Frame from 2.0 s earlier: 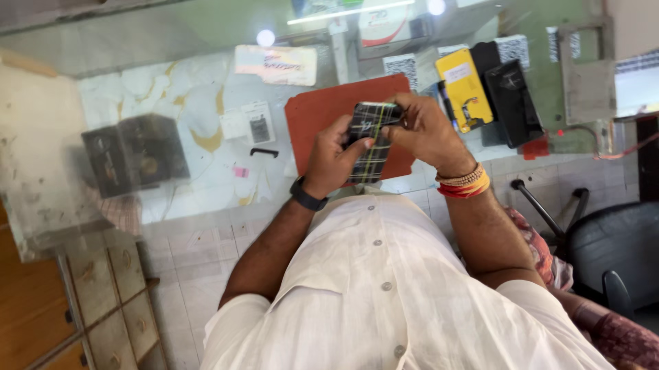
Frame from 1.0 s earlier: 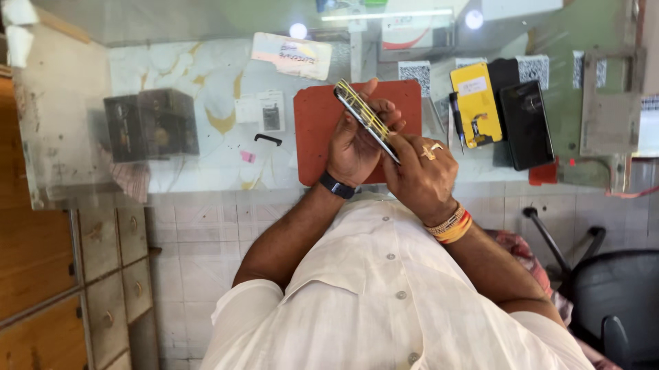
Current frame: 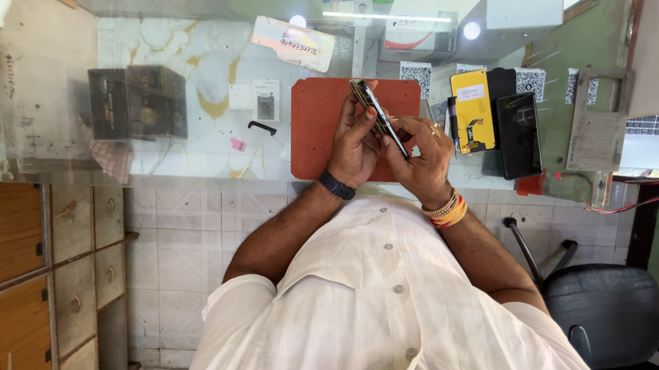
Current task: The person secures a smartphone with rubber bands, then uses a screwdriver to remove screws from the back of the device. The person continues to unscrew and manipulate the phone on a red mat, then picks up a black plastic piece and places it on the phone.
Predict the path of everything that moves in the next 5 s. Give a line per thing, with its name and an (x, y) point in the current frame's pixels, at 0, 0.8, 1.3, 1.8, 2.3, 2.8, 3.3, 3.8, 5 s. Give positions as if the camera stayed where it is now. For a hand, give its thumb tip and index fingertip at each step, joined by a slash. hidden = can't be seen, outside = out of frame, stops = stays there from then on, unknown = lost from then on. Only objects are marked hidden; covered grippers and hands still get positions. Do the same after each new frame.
smartphone wrapped in yellow rubber bands: (379, 118) (377, 120) (374, 118) (377, 117) (383, 120) (387, 122) (424, 129) (364, 152) (368, 120)
left hand: (370, 109)/(371, 84) (377, 113)/(372, 88) (365, 107)/(365, 92) (351, 100)/(365, 92) (359, 113)/(368, 98) (377, 129)/(372, 100) (368, 166)/(371, 143) (192, 169)/(186, 166) (198, 179)/(185, 191)
right hand: (388, 135)/(395, 122) (389, 134)/(397, 130) (390, 129)/(394, 119) (397, 122)/(399, 111) (401, 121)/(406, 107) (401, 125)/(414, 103) (428, 145)/(402, 121) (380, 159)/(341, 137) (364, 116)/(368, 108)

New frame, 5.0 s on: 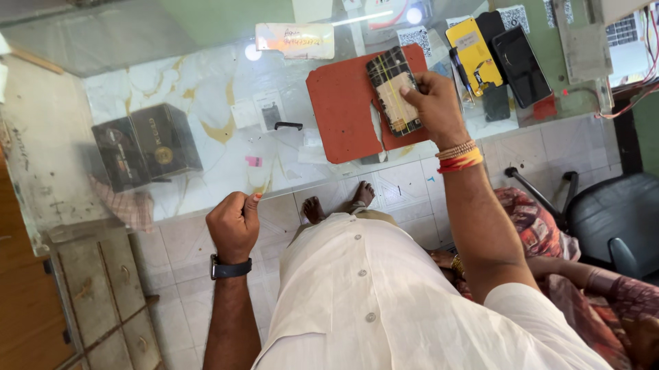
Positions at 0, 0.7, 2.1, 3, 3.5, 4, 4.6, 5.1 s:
left hand: (258, 190)/(248, 205) (257, 188)/(257, 196) (235, 163)/(218, 150) (228, 162)/(218, 158) (264, 143)/(254, 143) (254, 145)/(246, 144) (259, 142)/(249, 123) (255, 148)/(234, 121)
right hand: (397, 85)/(397, 79) (411, 106)/(415, 100) (252, 149)/(243, 138) (280, 120)/(275, 122) (344, 85)/(342, 83) (296, 122)/(297, 121) (269, 137)/(265, 137) (259, 145)/(260, 142)

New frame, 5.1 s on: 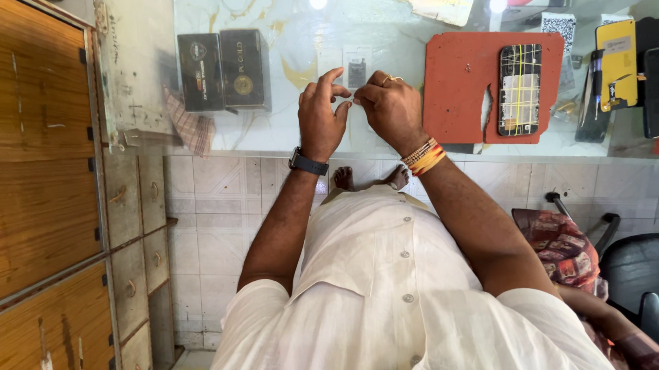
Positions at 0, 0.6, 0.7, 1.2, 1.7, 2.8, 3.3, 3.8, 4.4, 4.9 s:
dark blue precision screwdriver: (597, 77) (597, 77) (597, 77) (597, 61) (599, 50) (533, 53) (541, 61) (518, 44) (474, 48) (499, 48)
left hand: (350, 103)/(343, 67) (377, 104)/(388, 86) (411, 102)/(428, 83) (446, 82)/(459, 64) (425, 102)/(428, 87) (453, 104)/(471, 73) (445, 97)/(461, 62) (449, 65)/(456, 50) (446, 51)/(448, 46) (465, 58)/(469, 60)
right hand: (357, 100)/(360, 98) (445, 72)/(447, 72) (464, 69)/(463, 64) (591, 70)/(606, 69) (586, 62)/(592, 59) (514, 64)/(562, 34) (521, 70)/(575, 40) (501, 59)/(515, 37) (469, 55)/(476, 52) (484, 55)/(493, 52)

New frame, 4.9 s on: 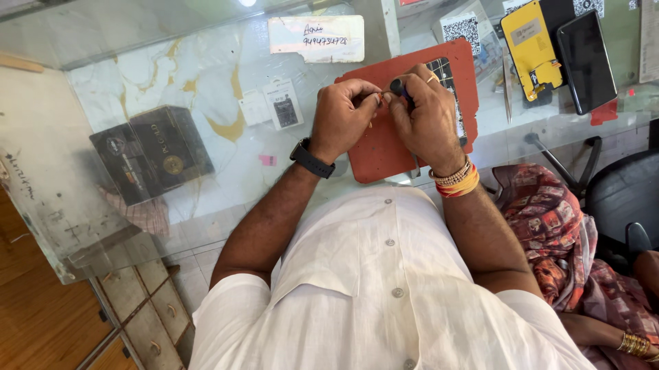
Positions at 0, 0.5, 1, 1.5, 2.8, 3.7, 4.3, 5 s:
dark blue precision screwdriver: (399, 89) (395, 111) (400, 110) (408, 113) (416, 115) (406, 91) (446, 73) (423, 88)
left hand: (375, 95)/(380, 94) (374, 98)/(380, 100) (374, 102)/(383, 103) (381, 104)/(388, 106) (383, 108)/(386, 109) (326, 110)/(325, 127) (286, 130)/(278, 133) (289, 130)/(283, 128)
right hand: (389, 95)/(397, 91) (393, 108)/(385, 98) (393, 108)/(388, 100) (394, 105)/(394, 102) (396, 109)/(396, 106) (401, 93)/(401, 87) (439, 80)/(440, 69) (418, 91)/(441, 61)

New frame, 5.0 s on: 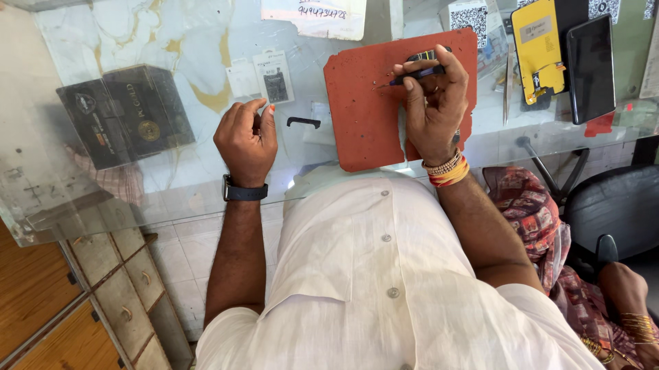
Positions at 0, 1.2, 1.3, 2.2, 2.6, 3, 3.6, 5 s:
smartphone wrapped in yellow rubber bands: (428, 90) (457, 100) (465, 98) (476, 84) (474, 82) (469, 82) (461, 85) (455, 89)
dark blue precision screwdriver: (416, 75) (499, 81) (490, 84) (492, 51) (490, 50) (486, 52) (482, 54) (481, 57)
left hand: (270, 105)/(264, 102) (411, 164)/(421, 129) (417, 153)/(421, 122) (438, 117)/(436, 87) (432, 109)/(436, 85) (436, 113)/(436, 89) (435, 112)/(437, 89) (438, 120)/(429, 90)
right hand: (411, 79)/(438, 48) (490, 84)/(538, 63) (483, 88)/(525, 68) (483, 56)/(524, 31) (482, 56)/(523, 30) (477, 57)/(514, 31) (474, 59)/(508, 37) (473, 60)/(504, 35)

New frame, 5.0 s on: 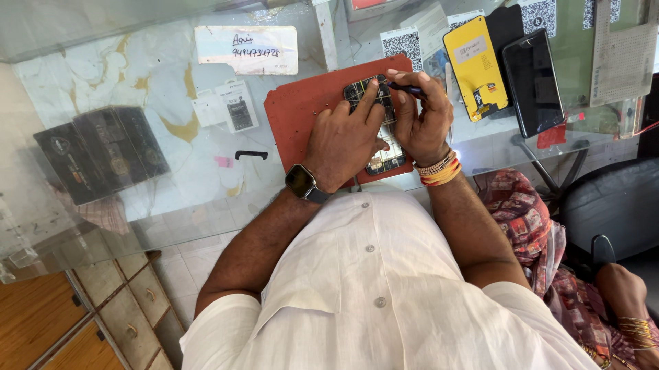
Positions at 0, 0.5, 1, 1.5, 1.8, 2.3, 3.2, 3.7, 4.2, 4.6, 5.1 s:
dark blue precision screwdriver: (406, 88) (406, 89) (408, 88) (408, 89) (406, 89) (401, 84) (392, 75) (404, 72) (408, 72) (337, 133) (329, 135)
left hand: (385, 146)/(370, 118) (384, 148)/(369, 118) (382, 145)/(368, 120) (383, 147)/(373, 117) (383, 145)/(372, 118) (378, 146)/(380, 124) (324, 187)/(315, 172) (377, 180)/(384, 164) (288, 195)/(277, 187) (265, 194)/(248, 186) (267, 195)/(248, 186)
right hand: (403, 90)/(419, 70) (402, 90)/(421, 69) (404, 89)/(423, 71) (405, 91)/(423, 71) (402, 90)/(418, 69) (385, 80)/(385, 55) (378, 75)/(392, 36) (391, 67)/(391, 41) (391, 72)/(424, 36) (329, 139)/(338, 111) (324, 142)/(328, 112)

